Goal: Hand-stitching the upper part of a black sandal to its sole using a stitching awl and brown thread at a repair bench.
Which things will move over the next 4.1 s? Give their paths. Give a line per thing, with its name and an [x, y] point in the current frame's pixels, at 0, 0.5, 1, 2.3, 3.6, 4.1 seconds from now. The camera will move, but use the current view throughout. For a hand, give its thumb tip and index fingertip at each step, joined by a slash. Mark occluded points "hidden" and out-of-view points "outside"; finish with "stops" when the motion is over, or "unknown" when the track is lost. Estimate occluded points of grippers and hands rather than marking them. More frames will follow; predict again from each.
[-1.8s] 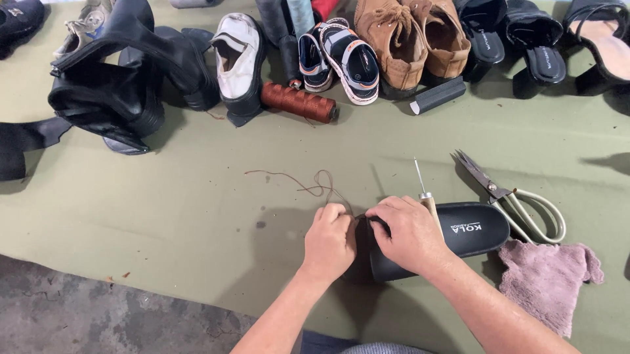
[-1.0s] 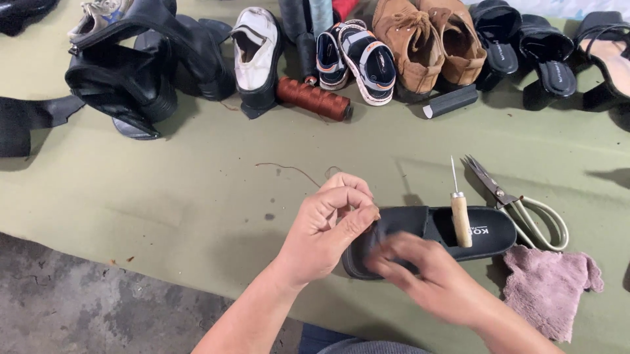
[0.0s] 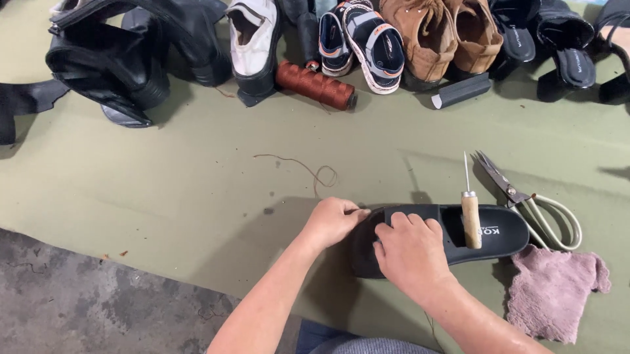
black slide sandal: [439, 238] [444, 240] [445, 242] [456, 237] [440, 243] [443, 242]
wooden-handled stitching awl: [470, 202] [470, 202] [470, 202] [470, 202] [452, 213] [402, 259]
left hand: [367, 211]/[353, 229] [349, 188]/[351, 196] [339, 198]/[331, 213] [362, 208]/[365, 216] [380, 225]/[358, 218] [369, 230]/[364, 221]
right hand: [379, 242]/[388, 244] [379, 246]/[388, 258] [381, 247]/[384, 253] [382, 261]/[395, 269] [464, 225]/[439, 222] [403, 272]/[395, 238]

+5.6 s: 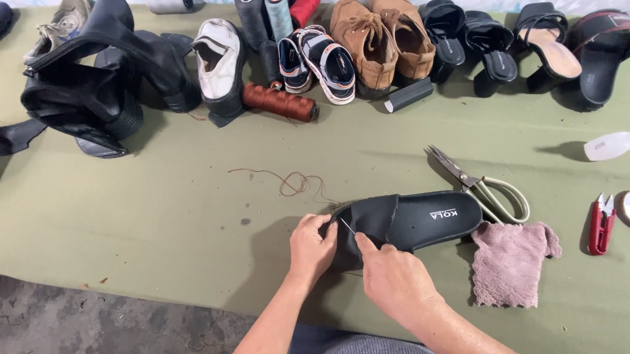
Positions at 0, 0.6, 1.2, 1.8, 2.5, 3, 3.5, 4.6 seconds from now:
left hand: [334, 224]/[332, 219] [333, 224]/[333, 226] [333, 223]/[331, 220] [339, 227]/[332, 219] [332, 224]/[335, 223] [331, 203]/[330, 207] [340, 201]/[334, 204] [323, 215]/[320, 194]
right hand: [372, 262]/[363, 233] [372, 268]/[357, 231] [368, 258]/[357, 229] [369, 260]/[364, 234] [363, 248]/[356, 227] [365, 259]/[359, 234] [365, 258]/[359, 233] [366, 252]/[360, 233]

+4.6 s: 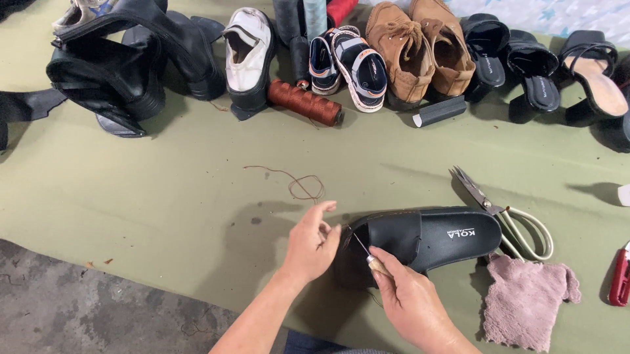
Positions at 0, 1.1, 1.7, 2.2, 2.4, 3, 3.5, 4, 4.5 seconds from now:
black slide sandal: [419, 242] [416, 242] [418, 246] [416, 244] [415, 246] [381, 184] stops
wooden-handled stitching awl: [374, 264] [370, 266] [374, 267] [370, 261] [370, 261] [433, 293] [426, 262] [386, 256] [417, 196]
left hand: [337, 229]/[336, 206] [340, 236]/[338, 232] [343, 237]/[341, 239] [341, 235]/[340, 245] [343, 236]/[341, 244] [308, 233]/[308, 230] [300, 276]/[296, 281] [337, 264]/[334, 285] [336, 255]/[333, 250]
right hand: [377, 273]/[372, 251] [374, 281]/[369, 254] [379, 278]/[372, 256] [380, 290]/[368, 253] [372, 284]/[370, 255] [442, 310]/[429, 280] [428, 283]/[432, 248] [355, 276]/[368, 274] [395, 210]/[408, 191]

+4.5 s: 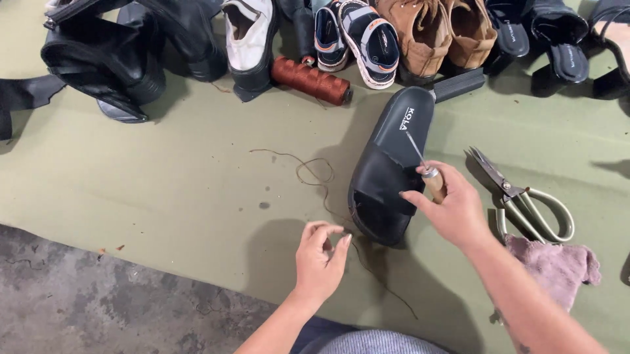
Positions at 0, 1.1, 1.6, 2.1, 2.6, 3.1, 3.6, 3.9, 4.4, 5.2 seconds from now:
black slide sandal: [392, 165] [420, 189] [424, 188] [424, 188] [424, 188] [424, 188] [424, 188] [424, 188] [421, 193] [419, 194]
wooden-handled stitching awl: [432, 177] [395, 248] [388, 242] [387, 239] [384, 239] [391, 241] [393, 239] [398, 241] [446, 191] [437, 180]
left hand: [347, 239]/[344, 234] [356, 219]/[347, 214] [359, 220]/[354, 228] [360, 221]/[357, 225] [360, 226]/[362, 228] [360, 220]/[363, 222] [363, 197]/[368, 199] [357, 200]/[356, 204] [356, 202]/[352, 204] [353, 205]/[369, 212]
right hand: [408, 192]/[423, 172] [400, 269]/[397, 236] [393, 263]/[391, 233] [392, 259]/[390, 231] [388, 257]/[386, 230] [396, 262]/[392, 234] [398, 261]/[397, 229] [406, 261]/[406, 230] [448, 206]/[449, 183] [436, 195]/[437, 172]

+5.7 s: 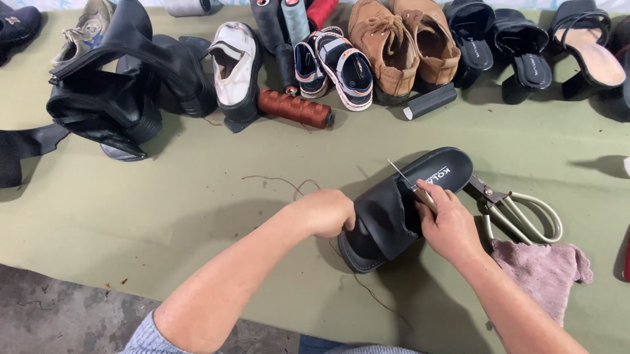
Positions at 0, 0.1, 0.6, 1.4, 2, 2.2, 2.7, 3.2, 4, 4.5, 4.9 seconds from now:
length of brown thread: [306, 189] [306, 189] [305, 190] [301, 189] [282, 194] [302, 186] [302, 190] [304, 187] [306, 181] stops
left hand: [334, 226]/[348, 232] [333, 228]/[348, 233] [334, 227]/[344, 232] [352, 203]/[355, 204] [386, 201]/[385, 198] [324, 203]/[323, 214] [339, 211]/[336, 216] [328, 202]/[330, 211] [325, 216]/[321, 233] [341, 213]/[343, 215] [335, 211]/[339, 213]
right hand: [419, 208]/[419, 186] [419, 209]/[418, 186] [418, 209]/[418, 185] [421, 207]/[422, 186] [422, 242]/[405, 251] [465, 234]/[466, 220] [358, 233]/[358, 215] [362, 233]/[358, 223] [367, 228]/[360, 229] [359, 229]/[358, 223] [358, 223]/[360, 223]

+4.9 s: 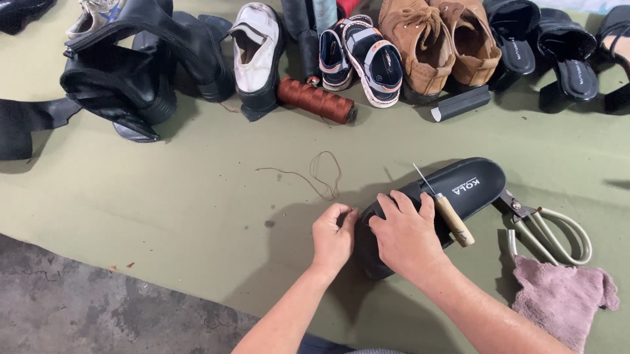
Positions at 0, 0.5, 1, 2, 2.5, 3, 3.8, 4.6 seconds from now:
black slide sandal: [431, 213] [435, 220] [428, 219] [413, 233] [413, 234] [414, 235] [417, 230] [415, 226]
wooden-handled stitching awl: [442, 204] [442, 204] [441, 205] [377, 242] [377, 243] [377, 243] [372, 239] [370, 236]
left hand: [353, 213]/[357, 215] [348, 210]/[350, 215] [366, 246]/[360, 238] [342, 231]/[348, 219] [341, 230]/[348, 218] [342, 230]/[349, 223] [343, 230]/[345, 232] [347, 237]/[341, 216]
right hand: [377, 227]/[377, 227] [377, 238]/[380, 229] [445, 222]/[448, 202] [387, 269]/[375, 234] [387, 270]/[376, 235] [389, 271]/[375, 234] [380, 268]/[368, 231] [382, 261]/[370, 231]

